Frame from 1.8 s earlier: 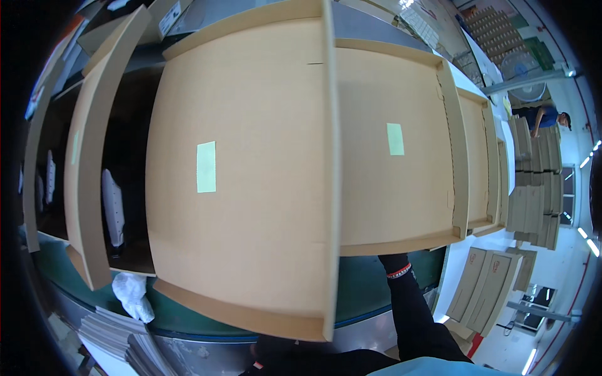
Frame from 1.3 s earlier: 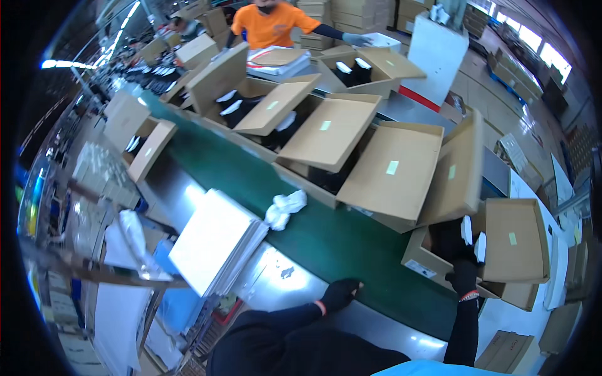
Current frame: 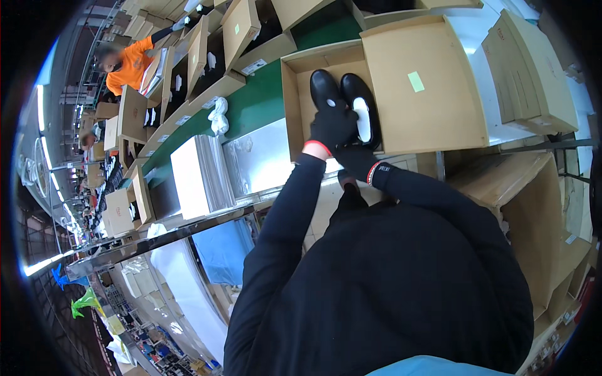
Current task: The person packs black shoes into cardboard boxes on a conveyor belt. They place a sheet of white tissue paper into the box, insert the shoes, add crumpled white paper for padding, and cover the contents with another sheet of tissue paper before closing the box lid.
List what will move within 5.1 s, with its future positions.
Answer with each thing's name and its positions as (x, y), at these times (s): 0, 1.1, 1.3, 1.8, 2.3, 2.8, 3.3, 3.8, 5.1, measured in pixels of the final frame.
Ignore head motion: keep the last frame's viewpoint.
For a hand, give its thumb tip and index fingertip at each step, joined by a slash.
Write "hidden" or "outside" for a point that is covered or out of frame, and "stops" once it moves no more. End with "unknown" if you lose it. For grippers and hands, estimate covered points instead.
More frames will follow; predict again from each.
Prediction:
black ankle boot: (326, 99) (244, 144) stops
black ankle boot: (361, 110) (277, 141) (273, 136) (271, 147) stops
white tissue paper sheet: hidden hidden (203, 298) (203, 298) (203, 298) (187, 286) (173, 310) (183, 261) (363, 96)
left hand: (355, 116)/(344, 106) (264, 154)/(243, 138) (271, 158)/(260, 153) (193, 257)/(203, 256) (184, 275)/(181, 277) (167, 240)/(160, 245) (177, 307)/(176, 298) (220, 282)/(222, 267) (246, 117)/(236, 112)
right hand: (339, 159)/(332, 147) (363, 154)/(360, 144) (368, 150)/(364, 140) (343, 148)/(333, 131) (256, 219)/(252, 215) (247, 244)/(246, 239) (240, 239)/(249, 235) (206, 221)/(212, 203) (528, 68)/(552, 69)

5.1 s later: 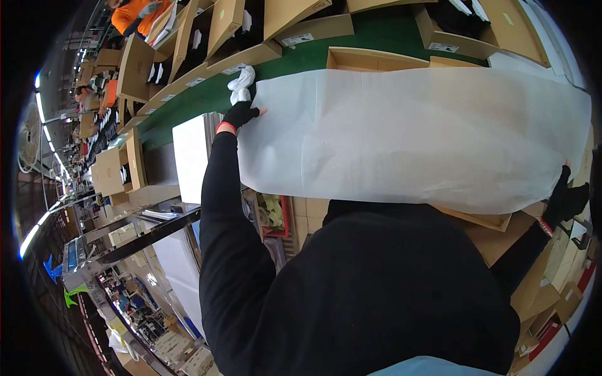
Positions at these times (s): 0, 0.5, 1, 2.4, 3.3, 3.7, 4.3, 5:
black ankle boot: (253, 137) (253, 137) (253, 137) (253, 137) (265, 138) (400, 123) (403, 103) (405, 105)
white tissue paper sheet: (409, 139) (397, 119) (418, 120) (427, 119) (459, 147) stops
crumpled white paper wad: (239, 92) (239, 92) (239, 92) (239, 92) (239, 92) (239, 92) (239, 92) (252, 79)
left hand: (261, 103)/(249, 94) (314, 128)/(302, 111) (355, 152)/(345, 126) (256, 180)/(239, 170) (190, 121)/(209, 116) (344, 144)/(336, 124) (361, 165)/(364, 135) (268, 79)/(254, 68)
right hand: (566, 160)/(586, 172) (485, 137)/(507, 109) (435, 148)/(418, 92) (405, 142)/(420, 99) (349, 116)/(335, 88) (416, 123)/(408, 120) (418, 96)/(401, 95) (387, 162)/(382, 153)

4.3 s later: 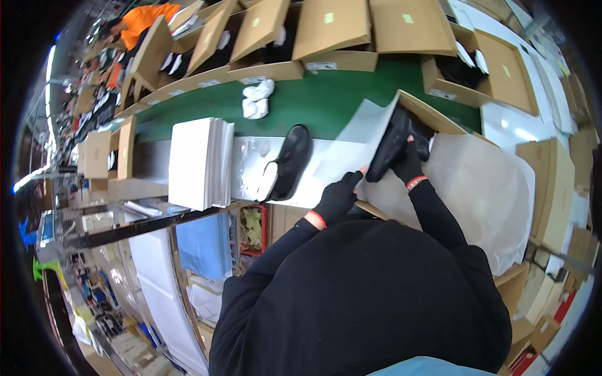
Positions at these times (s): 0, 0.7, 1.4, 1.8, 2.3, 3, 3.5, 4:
crumpled white paper wad: (255, 107) (257, 97) (339, 137) (388, 195) (374, 203) (360, 195) hidden hidden
left hand: (356, 194)/(363, 166) (276, 100)/(264, 87) (321, 126)/(339, 121) (381, 214)/(387, 172) (371, 197)/(383, 189) (328, 178)/(322, 164) (408, 233)/(416, 219) (360, 199)/(359, 190)
right hand: (413, 136)/(397, 133) (383, 192)/(378, 184) (361, 210)/(379, 168) (388, 215)/(397, 192) (408, 156)/(408, 127) (447, 177)/(468, 157) (355, 204)/(343, 168) (414, 183)/(421, 155)

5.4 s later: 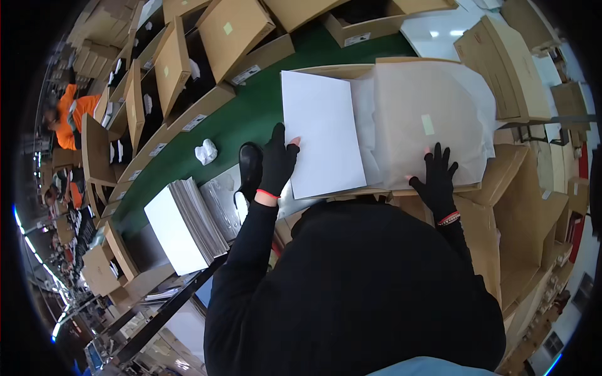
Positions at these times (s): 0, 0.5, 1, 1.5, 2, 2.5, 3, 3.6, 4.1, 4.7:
black ankle boot: (249, 172) (253, 188) (326, 150) (360, 152) (357, 150) (357, 150) (357, 150) (357, 150) hidden hidden
white tissue paper sheet: (409, 127) (409, 127) (409, 127) (409, 127) (409, 127) (409, 127) (409, 127) (419, 133) (325, 136) (335, 129)
crumpled white paper wad: (206, 151) (206, 151) (206, 151) (206, 151) (209, 150) (310, 166) (352, 98) (363, 89) hidden hidden
white card sheet: (323, 133) (322, 108) (322, 108) (322, 108) (322, 108) (322, 108) (322, 108) (322, 108) hidden hidden
left hand: (302, 139)/(288, 124) (263, 202)/(243, 170) (317, 156)/(302, 132) (356, 158)/(347, 135) (223, 146)/(206, 146) (298, 163)/(302, 141) (353, 115)/(346, 93) (356, 107)/(347, 86) (288, 180)/(268, 151) (313, 184)/(315, 170)
right hand: (410, 175)/(430, 145) (420, 168)/(441, 138) (422, 173)/(444, 140) (420, 175)/(442, 144) (391, 174)/(405, 139) (336, 175)/(335, 153) (420, 154)/(433, 134) (487, 154)/(487, 150) (331, 179)/(319, 171) (308, 123)/(294, 94)

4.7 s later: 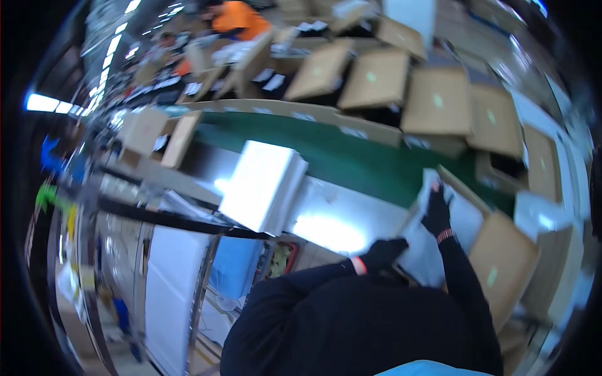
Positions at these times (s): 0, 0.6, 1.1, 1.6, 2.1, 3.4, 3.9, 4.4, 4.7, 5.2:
cardboard shoe box with hinged lid: (466, 249) (466, 249) (466, 249) (466, 249) (457, 246) (454, 253) (457, 250) (570, 245) hidden (577, 273)
left hand: (398, 253)/(406, 245) (242, 63)/(236, 68) (388, 254)/(402, 228) (405, 261)/(403, 244) (399, 242)/(399, 224) (424, 228)/(417, 214) (424, 224)/(416, 217) (316, 137)/(314, 122) (309, 177)/(324, 173) (352, 182)/(368, 182)
right hand: (425, 210)/(437, 184) (412, 233)/(426, 202) (410, 230)/(420, 199) (411, 226)/(417, 192) (494, 229)/(511, 216) (456, 304)/(456, 299) (483, 284)/(474, 272) (558, 315)/(559, 302) unknown

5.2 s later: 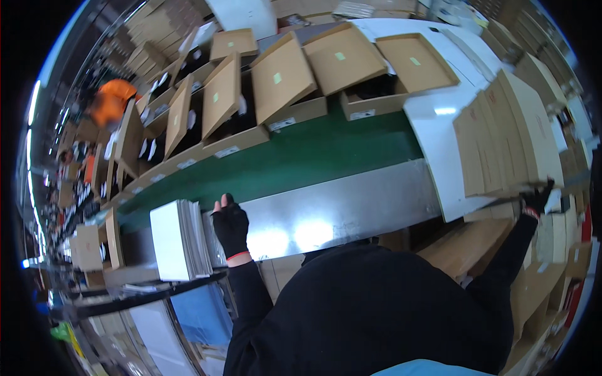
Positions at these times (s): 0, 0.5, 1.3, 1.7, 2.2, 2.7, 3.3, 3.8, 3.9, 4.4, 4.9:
cardboard shoe box with hinged lid: (525, 132) (489, 135) stops
cardboard shoe box with hinged lid: (395, 77) (395, 77) (396, 81) (362, 92) (358, 156) (352, 155) (353, 162) (352, 170) (353, 168) (347, 174) (345, 172)
pair of black ankle boots: (374, 87) (374, 87) hidden hidden (321, 174) (318, 173) (310, 187) (301, 196) (302, 196) (240, 200) (216, 242)
left hand: (215, 202)/(225, 195) (229, 190)/(193, 179) (232, 215)/(227, 206) (238, 209)/(232, 201) (198, 185)/(176, 178) (72, 208)/(67, 185) (324, 178)/(307, 151) (321, 179)/(302, 162) (321, 178)/(303, 161) (233, 207)/(224, 193) (134, 197)/(145, 185)
right hand: (549, 182)/(548, 177) (504, 124)/(530, 128) (338, 112)/(343, 106) (344, 114)/(339, 111) (350, 207)/(348, 199) (343, 209)/(345, 203) (332, 226)/(335, 218) (330, 229)/(333, 221) (332, 227)/(338, 221) (330, 231)/(328, 222) (330, 232)/(328, 221)

